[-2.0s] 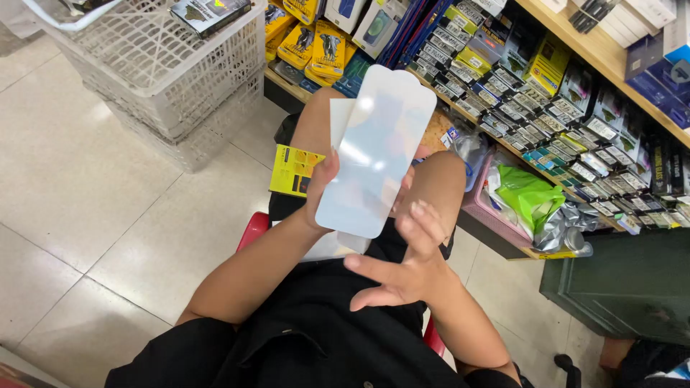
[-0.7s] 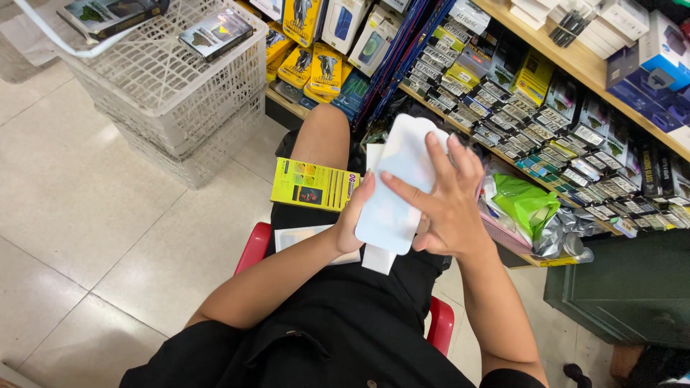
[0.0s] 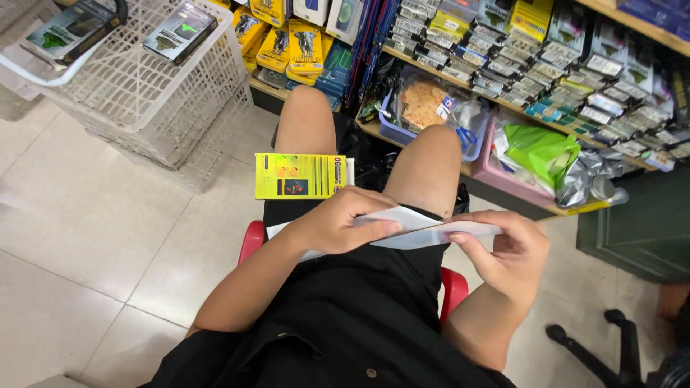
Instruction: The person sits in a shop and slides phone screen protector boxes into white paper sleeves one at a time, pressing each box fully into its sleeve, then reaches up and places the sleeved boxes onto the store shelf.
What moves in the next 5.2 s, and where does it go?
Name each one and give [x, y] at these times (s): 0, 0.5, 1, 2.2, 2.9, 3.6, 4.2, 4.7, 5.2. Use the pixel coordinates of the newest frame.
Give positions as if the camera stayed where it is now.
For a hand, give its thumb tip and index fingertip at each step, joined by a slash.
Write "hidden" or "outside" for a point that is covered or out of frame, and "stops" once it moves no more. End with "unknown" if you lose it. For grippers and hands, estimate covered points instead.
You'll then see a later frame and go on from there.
white-backed glass screen protector: [433, 233] [549, 251] [543, 228] [461, 206] hidden hidden hidden hidden hidden
white paper sleeve: [390, 219] [398, 219] [393, 199] [398, 204] [394, 196] [368, 171] [365, 176] [370, 176] [372, 174]
gray and blue tempered glass box: hidden hidden hidden hidden hidden hidden hidden [454, 78] [456, 132]
left hand: [396, 233]/[409, 225] [391, 220]/[406, 211] [400, 216]/[390, 200] [398, 213]/[391, 204] [398, 201]/[398, 190] [376, 154]/[376, 159] [370, 161]/[371, 167] [376, 161]/[376, 166] [377, 161]/[380, 165]
right hand: [455, 233]/[470, 220] [580, 256]/[634, 246] [582, 238]/[660, 247] [492, 204]/[532, 198] [422, 205]/[424, 192] [444, 87]/[429, 92] [438, 70]/[432, 72] [459, 90]/[447, 91] [474, 106]/[451, 101]

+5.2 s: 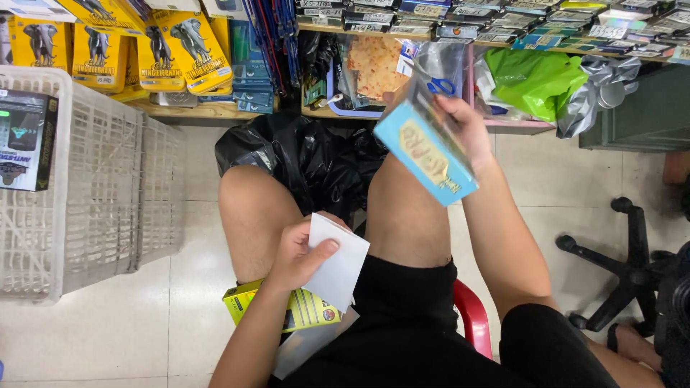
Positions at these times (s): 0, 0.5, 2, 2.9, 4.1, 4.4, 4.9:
white paper sleeve: [335, 262] [328, 266] [353, 276] [356, 266] [327, 244] [338, 243] [352, 266]
gray and blue tempered glass box: [427, 138] [413, 157] [377, 163] [366, 178] hidden hidden hidden
left hand: [336, 242]/[341, 236] [324, 247]/[334, 239] [357, 277]/[359, 261] [360, 257]/[359, 243] [322, 232]/[326, 233] [332, 232]/[335, 229] [355, 253]/[358, 240]
right hand: [445, 95]/[410, 85] [420, 106]/[377, 102] [366, 120]/[354, 132] [404, 218]/[388, 180] [421, 6]/[402, 9] [340, 187]/[334, 181] [379, 232]/[375, 228]

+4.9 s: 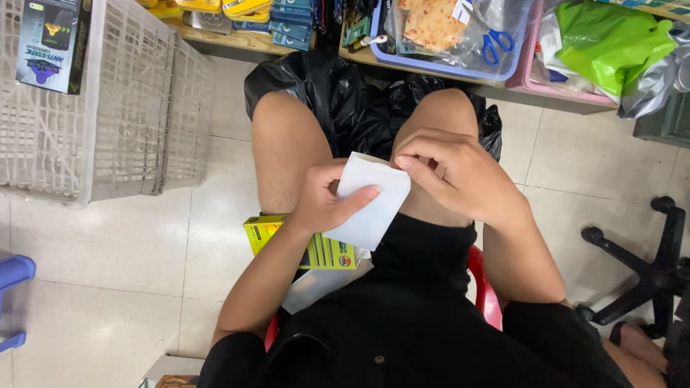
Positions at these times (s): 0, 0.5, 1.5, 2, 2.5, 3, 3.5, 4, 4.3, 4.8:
white-backed glass screen protector: hidden hidden [502, 350] [403, 346] [397, 363] [431, 380] outside outside outside [444, 360]
white paper sleeve: [369, 200] [433, 227] [502, 306] [424, 304] [422, 316] [416, 366] [383, 356] [377, 350] [375, 354] [382, 349]
left hand: [374, 188]/[378, 177] [414, 247]/[418, 224] [455, 312]/[490, 294] [355, 372]/[430, 328] [341, 380]/[416, 338] outside/[431, 340] [384, 352]/[384, 344] [382, 355]/[375, 339] [380, 359]/[373, 342] [381, 353]/[377, 340]
right hand: [404, 165]/[400, 161] [470, 222]/[472, 217] [592, 330]/[574, 315] outside outside/[386, 361] [446, 383]/[444, 376] outside outside outside [500, 365]/[541, 375]

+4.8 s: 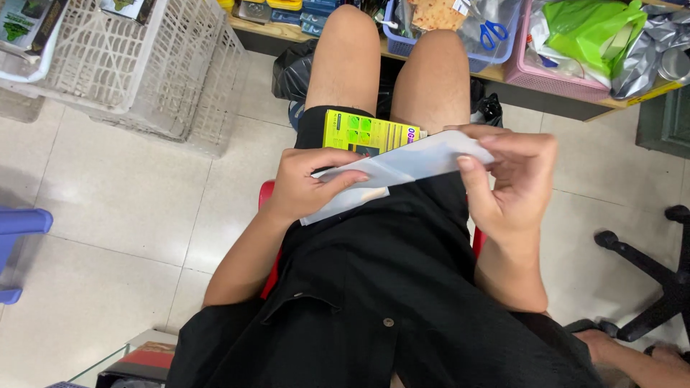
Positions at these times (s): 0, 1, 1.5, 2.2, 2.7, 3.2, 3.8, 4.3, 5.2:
yellow screen protector box: [372, 138] [372, 138] [371, 145] [339, 117] [323, 111] [351, 129] [295, 109] [298, 116] [303, 136]
white paper sleeve: [363, 172] [360, 171] [504, 108] [513, 134] [473, 133] [458, 127] hidden hidden hidden
white paper sleeve: [343, 203] [343, 203] [343, 203] [343, 203] [343, 203] [343, 203] [317, 180] [342, 158] [416, 214]
left hand: [362, 177]/[359, 161] [375, 170]/[371, 152] [405, 159]/[422, 108] [386, 151]/[397, 99] [371, 143]/[359, 63] [394, 159]/[410, 87] [330, 123]/[309, 42] [342, 123]/[314, 64] [378, 238]/[423, 208]
right hand: [469, 153]/[505, 144] [400, 193]/[401, 171] [517, 123]/[540, 129] [539, 160]/[620, 145] [502, 166]/[557, 167] [490, 135]/[522, 122] [337, 176]/[343, 142] [376, 129]/[372, 124] [453, 179]/[453, 176]

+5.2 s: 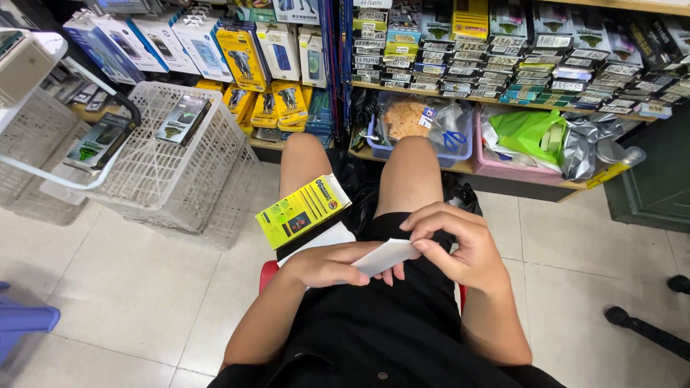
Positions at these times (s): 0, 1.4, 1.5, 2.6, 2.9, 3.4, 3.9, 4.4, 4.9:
white paper sleeve: [386, 257] [360, 250] [359, 230] [351, 259] [323, 214] [354, 246] [377, 244] [377, 233] [377, 225]
yellow tiger-print glass screen protector: hidden [451, 234] [473, 229] [363, 215] [352, 207] [374, 223] [401, 241] [510, 220] [498, 213]
left hand: [364, 287]/[403, 265] [370, 267]/[389, 244] [370, 248]/[385, 230] [329, 208]/[385, 207] [316, 196]/[370, 189] [344, 204]/[382, 199] [377, 232]/[412, 241] [377, 229]/[381, 218] [379, 232]/[373, 213]
right hand: [419, 236]/[419, 234] [522, 232]/[518, 223] [547, 239]/[542, 229] [401, 271]/[388, 229] [344, 314]/[326, 279] [377, 292]/[348, 233] [424, 208]/[422, 161] [556, 222]/[590, 203] [543, 222]/[587, 200]

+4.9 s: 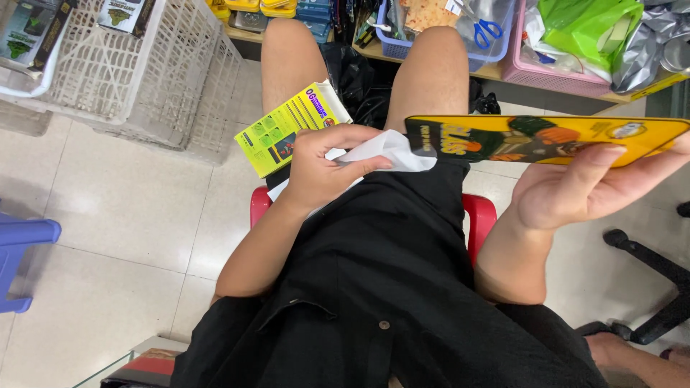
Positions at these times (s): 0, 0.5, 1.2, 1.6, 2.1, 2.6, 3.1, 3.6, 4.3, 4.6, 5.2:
yellow screen protector box: [291, 128] [291, 128] [291, 128] [291, 128] [296, 134] [301, 99] [314, 112] [316, 116] [304, 132] [296, 142] [296, 142]
white paper sleeve: [385, 153] [383, 155] [381, 151] [377, 147] [426, 113] [428, 98] [399, 118] hidden hidden hidden hidden
yellow tiger-print glass screen protector: [544, 141] [514, 129] [417, 131] hidden hidden hidden hidden hidden hidden hidden hidden
white paper sleeve: [296, 194] [296, 194] [296, 194] [296, 194] [296, 194] [296, 194] [296, 194] [296, 194] [360, 166] [351, 199] [374, 138]
left hand: [387, 163]/[380, 139] [385, 156]/[382, 135] [379, 146]/[377, 136] [374, 141]/[371, 129] [337, 148]/[326, 98] [343, 122]/[326, 56] [355, 135]/[343, 69] [353, 140]/[341, 61] [344, 145]/[332, 88] [375, 188]/[412, 135] [390, 149]/[418, 135]
right hand: [610, 157]/[683, 126] [574, 135]/[618, 115] [447, 143]/[481, 109] [390, 160]/[402, 122] [468, 112]/[484, 101] [474, 107]/[500, 103] [437, 133]/[453, 109] [356, 156]/[362, 131] [410, 141]/[409, 132] [420, 151]/[428, 145] [626, 146]/[606, 143]

